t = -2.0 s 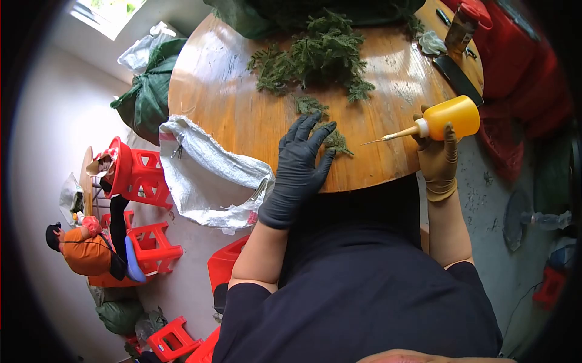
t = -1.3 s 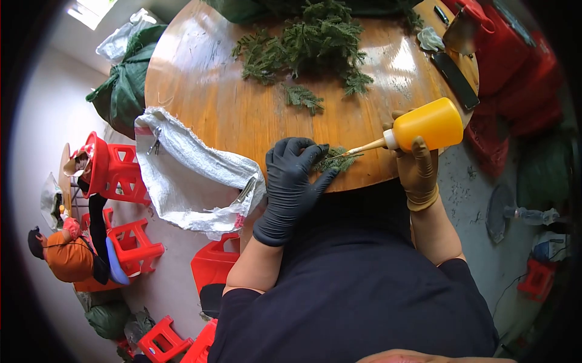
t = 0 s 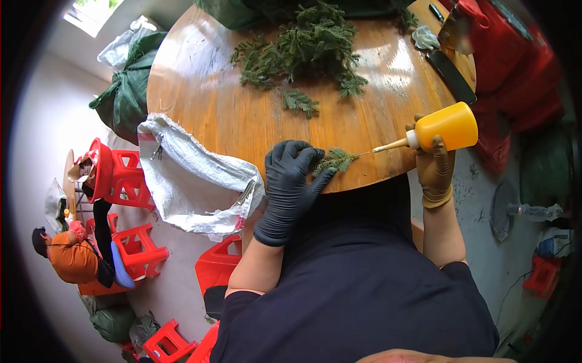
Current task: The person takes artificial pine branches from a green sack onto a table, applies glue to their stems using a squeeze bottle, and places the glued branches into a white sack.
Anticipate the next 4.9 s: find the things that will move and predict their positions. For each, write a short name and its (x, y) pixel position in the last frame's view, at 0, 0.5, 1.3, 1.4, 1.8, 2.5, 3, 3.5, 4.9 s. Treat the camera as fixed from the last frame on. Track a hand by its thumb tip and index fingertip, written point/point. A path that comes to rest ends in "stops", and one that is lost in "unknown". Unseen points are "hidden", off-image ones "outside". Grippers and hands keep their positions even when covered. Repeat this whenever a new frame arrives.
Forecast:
yellow glue squeeze bottle: (443, 128) (447, 110) (450, 113) (449, 114) (432, 119) (400, 124) (426, 132) (441, 121) (446, 113)
artificial pine branch: (335, 161) (195, 180) hidden hidden hidden hidden hidden hidden hidden
artificial pine branch: (300, 103) (300, 103) (334, 154) (333, 167) (322, 162) (323, 163) (324, 163) (281, 160) hidden
left hand: (328, 170)/(318, 152) (204, 190)/(191, 187) (325, 158)/(330, 139) (329, 172)/(336, 150) (312, 171)/(308, 153) (316, 170)/(310, 153) (315, 171)/(310, 155) (272, 173)/(263, 164) (276, 151)/(267, 143)
right hand: (437, 136)/(433, 113) (452, 117)/(435, 96) (454, 122)/(437, 101) (453, 122)/(437, 102) (431, 128)/(416, 107) (387, 133)/(385, 108) (415, 140)/(413, 116) (439, 125)/(429, 106) (453, 120)/(431, 98)

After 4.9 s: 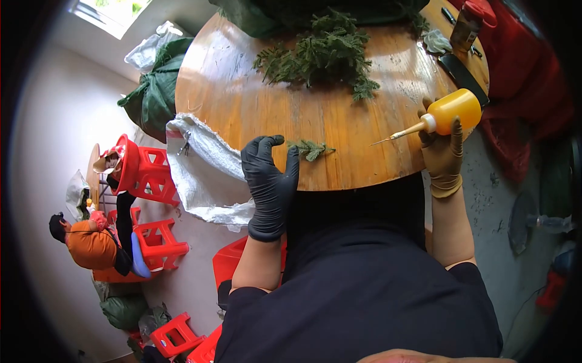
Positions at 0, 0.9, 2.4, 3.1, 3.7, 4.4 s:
yellow glue squeeze bottle: (452, 113) (420, 128) (431, 130) (443, 117) (445, 118) (448, 122)
artificial pine branch: (311, 150) (328, 153) (330, 152) hidden hidden hidden
artificial pine branch: hidden hidden hidden hidden (279, 84) (318, 136)
left hand: (292, 148)/(283, 141) (325, 160)/(319, 144) (324, 159)/(320, 144) (214, 180)/(202, 168) (274, 97)/(269, 86) (312, 149)/(309, 126)
right hand: (458, 119)/(439, 99) (415, 140)/(406, 114) (420, 141)/(416, 116) (439, 125)/(431, 106) (437, 128)/(432, 109) (445, 129)/(434, 111)

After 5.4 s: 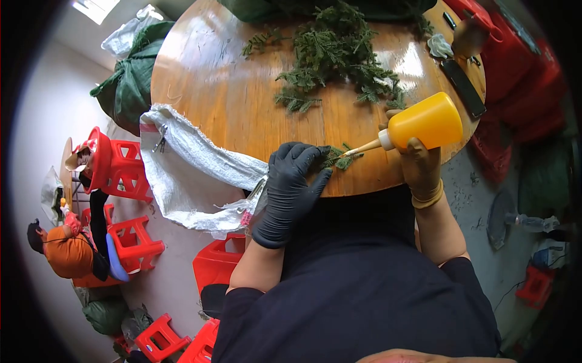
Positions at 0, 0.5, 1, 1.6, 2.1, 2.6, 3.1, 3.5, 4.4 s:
yellow glue squeeze bottle: (423, 123) (435, 126) (448, 132) (458, 123) (457, 125) (460, 128) (438, 136) (432, 141) (441, 145)
artificial pine branch: (340, 158) (343, 157) (282, 163) (204, 173) hidden hidden hidden hidden hidden
artificial pine branch: (298, 102) (298, 102) (298, 102) (298, 102) (305, 104) (351, 179) (350, 174) stops
right hand: (413, 139)/(404, 109) (424, 137)/(419, 110) (439, 142)/(437, 119) (454, 128)/(445, 110) (453, 133)/(445, 113) (458, 137)/(447, 114) (432, 148)/(426, 121) (422, 155)/(421, 125) (434, 156)/(429, 129)

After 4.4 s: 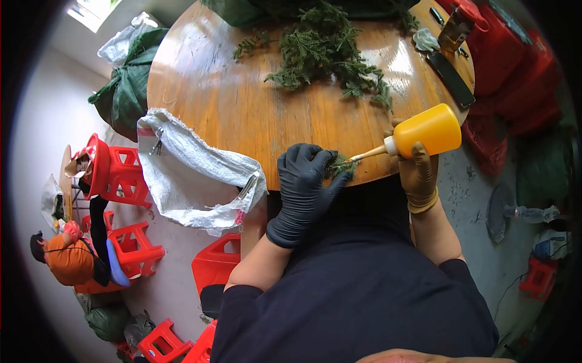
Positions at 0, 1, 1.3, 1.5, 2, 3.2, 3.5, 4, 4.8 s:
yellow glue squeeze bottle: (425, 132) (445, 131) (438, 130) (440, 129) (457, 111) (459, 112) (445, 119) (416, 123) (420, 115)
artificial pine branch: (340, 166) (341, 166) (342, 165) (342, 165) (201, 175) hidden hidden hidden hidden
artificial pine branch: (382, 95) (382, 95) (382, 95) (382, 95) (382, 95) (335, 162) stops
left hand: (343, 174)/(333, 156) (341, 174)/(332, 156) (342, 173)/(332, 157) (342, 173)/(332, 157) (210, 173)/(187, 164) (321, 159)/(320, 146) (327, 173)/(325, 156) stops
right hand: (417, 143)/(412, 118) (437, 140)/(434, 116) (432, 140)/(424, 116) (432, 139)/(429, 116) (457, 113)/(448, 94) (464, 117)/(448, 97) (447, 125)/(432, 107) (410, 134)/(399, 112) (407, 128)/(403, 102)

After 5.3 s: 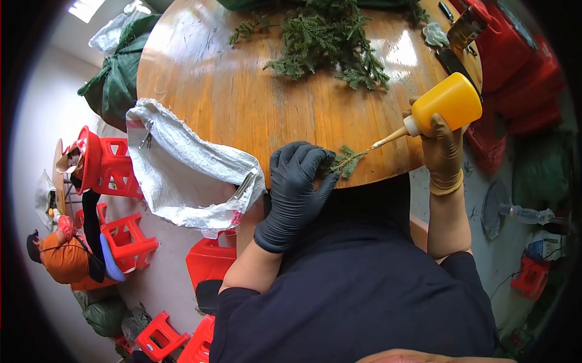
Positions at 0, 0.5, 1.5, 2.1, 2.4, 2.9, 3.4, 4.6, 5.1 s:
yellow glue squeeze bottle: (445, 106) (458, 107) (467, 109) (463, 110) (463, 109) (465, 111) (463, 119) (453, 141) (456, 128)
artificial pine branch: (344, 162) (313, 159) hidden hidden hidden hidden hidden hidden hidden
artificial pine branch: hidden hidden (350, 143) (349, 146) (356, 154) (362, 162) stops
left hand: (330, 172)/(327, 158) (295, 172)/(286, 160) (336, 141)/(335, 134) (336, 159)/(332, 144) (340, 157)/(338, 147) (346, 160)/(347, 148) (342, 169)/(347, 151) (347, 164)/(345, 151) (346, 165)/(346, 150)
right hand: (437, 116)/(432, 93) (460, 114)/(446, 94) (474, 116)/(456, 95) (470, 118)/(454, 96) (471, 118)/(453, 96) (471, 119)/(453, 97) (468, 128)/(448, 105) (441, 156)/(438, 118) (451, 137)/(440, 113)

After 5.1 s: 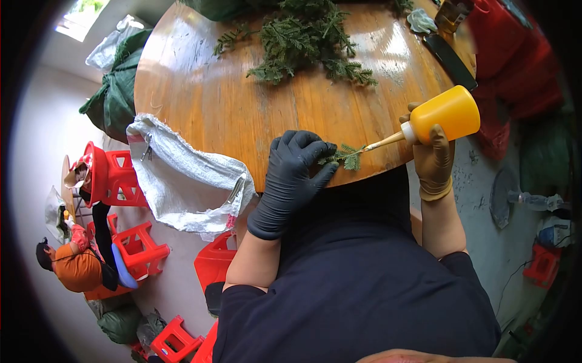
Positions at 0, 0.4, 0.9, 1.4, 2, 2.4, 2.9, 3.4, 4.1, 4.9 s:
yellow glue squeeze bottle: (443, 117) (450, 112) (455, 97) (449, 80) (450, 79) (443, 78) (453, 81) (441, 75) (442, 74) (435, 72)
artificial pine branch: (345, 157) (347, 156) (342, 158) (178, 186) hidden hidden hidden hidden hidden hidden
artificial pine branch: hidden hidden hidden hidden (275, 76) (290, 101) (294, 120) (285, 141) (298, 120) (318, 138)
left hand: (330, 164)/(328, 150) (330, 164)/(328, 150) (325, 162)/(321, 149) (183, 188)/(163, 177) (262, 103)/(260, 75) (264, 129)/(266, 102) (281, 137)/(284, 115) (277, 154)/(275, 138) (297, 153)/(288, 131) (311, 153)/(308, 129)
right hand: (437, 127)/(425, 102) (442, 122)/(433, 98) (457, 102)/(443, 82) (452, 84)/(433, 67) (457, 84)/(432, 70) (454, 83)/(425, 72) (461, 86)/(440, 72) (448, 79)/(426, 67) (451, 79)/(427, 67) (443, 77)/(418, 65)

